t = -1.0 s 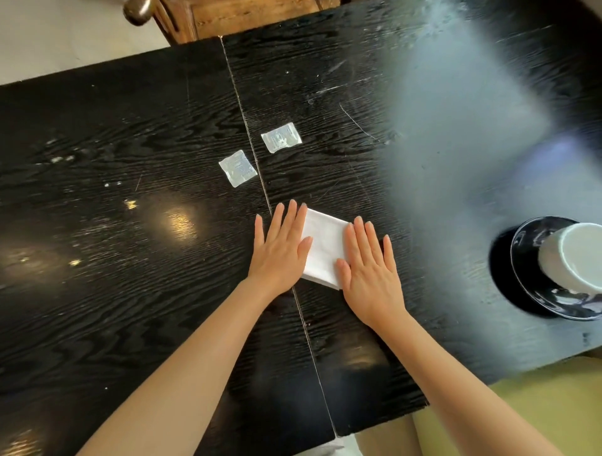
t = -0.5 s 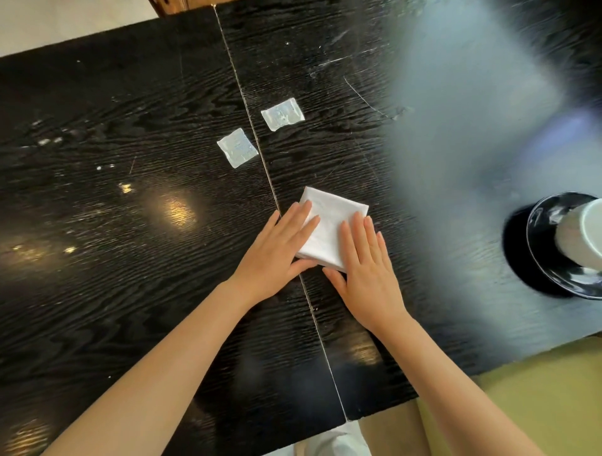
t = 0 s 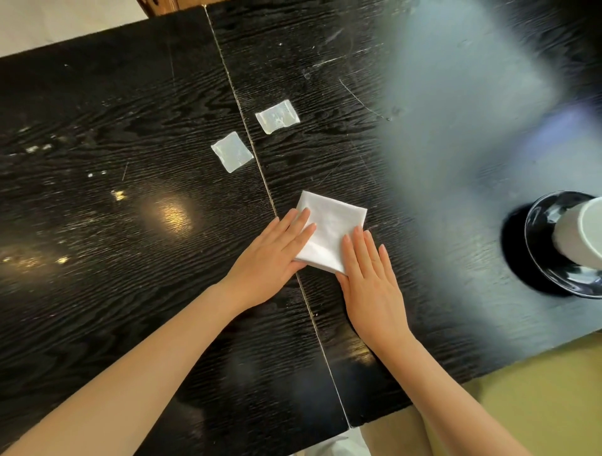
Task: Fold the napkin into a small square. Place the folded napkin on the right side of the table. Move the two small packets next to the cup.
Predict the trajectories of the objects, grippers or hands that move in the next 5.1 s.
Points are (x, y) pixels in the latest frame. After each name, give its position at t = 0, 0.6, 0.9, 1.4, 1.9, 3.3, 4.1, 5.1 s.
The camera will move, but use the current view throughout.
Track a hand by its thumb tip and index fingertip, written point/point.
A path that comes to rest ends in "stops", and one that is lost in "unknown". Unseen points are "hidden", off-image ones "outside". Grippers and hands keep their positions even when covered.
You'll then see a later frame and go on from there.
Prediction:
white folded napkin: (329, 232) (342, 230) (359, 189) (484, 10) outside outside outside outside
left hand: (305, 261)/(312, 219) (340, 200)/(346, 194) (359, 117)/(367, 123) outside outside outside (285, 95)/(279, 96) (230, 150)/(227, 133)
right hand: (339, 273)/(350, 237) (368, 233)/(380, 216) (406, 131)/(389, 165) outside outside outside (385, 101)/(393, 114) (286, 121)/(278, 112)

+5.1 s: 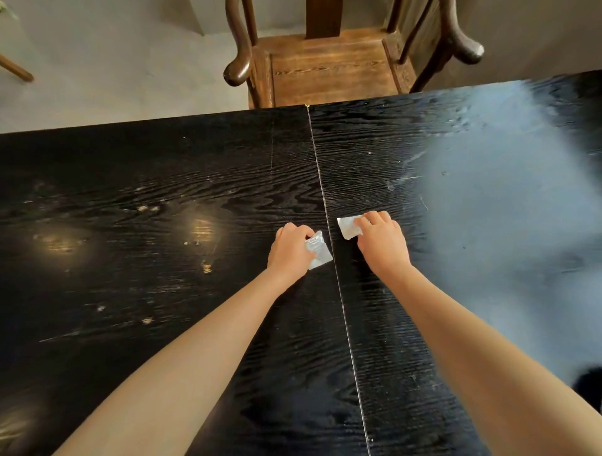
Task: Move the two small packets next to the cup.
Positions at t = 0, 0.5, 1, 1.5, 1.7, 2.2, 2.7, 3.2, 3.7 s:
small translucent packet: (317, 250) (315, 252) (319, 247) (384, 274) (432, 316) (600, 404) outside (558, 455) (540, 442)
small translucent packet: (351, 227) (345, 237) (337, 246) (390, 276) (437, 315) outside outside outside (547, 450)
left hand: (312, 248)/(311, 230) (315, 257)/(312, 236) (321, 244)/(330, 240) (373, 272)/(387, 262) (412, 276)/(440, 298) outside/(591, 385) outside/(570, 442) outside/(554, 441) (541, 437)/(533, 419)
right hand: (367, 231)/(359, 218) (360, 245)/(356, 242) (336, 268)/(333, 263) (405, 280)/(402, 275) (452, 319)/(456, 316) outside outside outside outside/(574, 451)

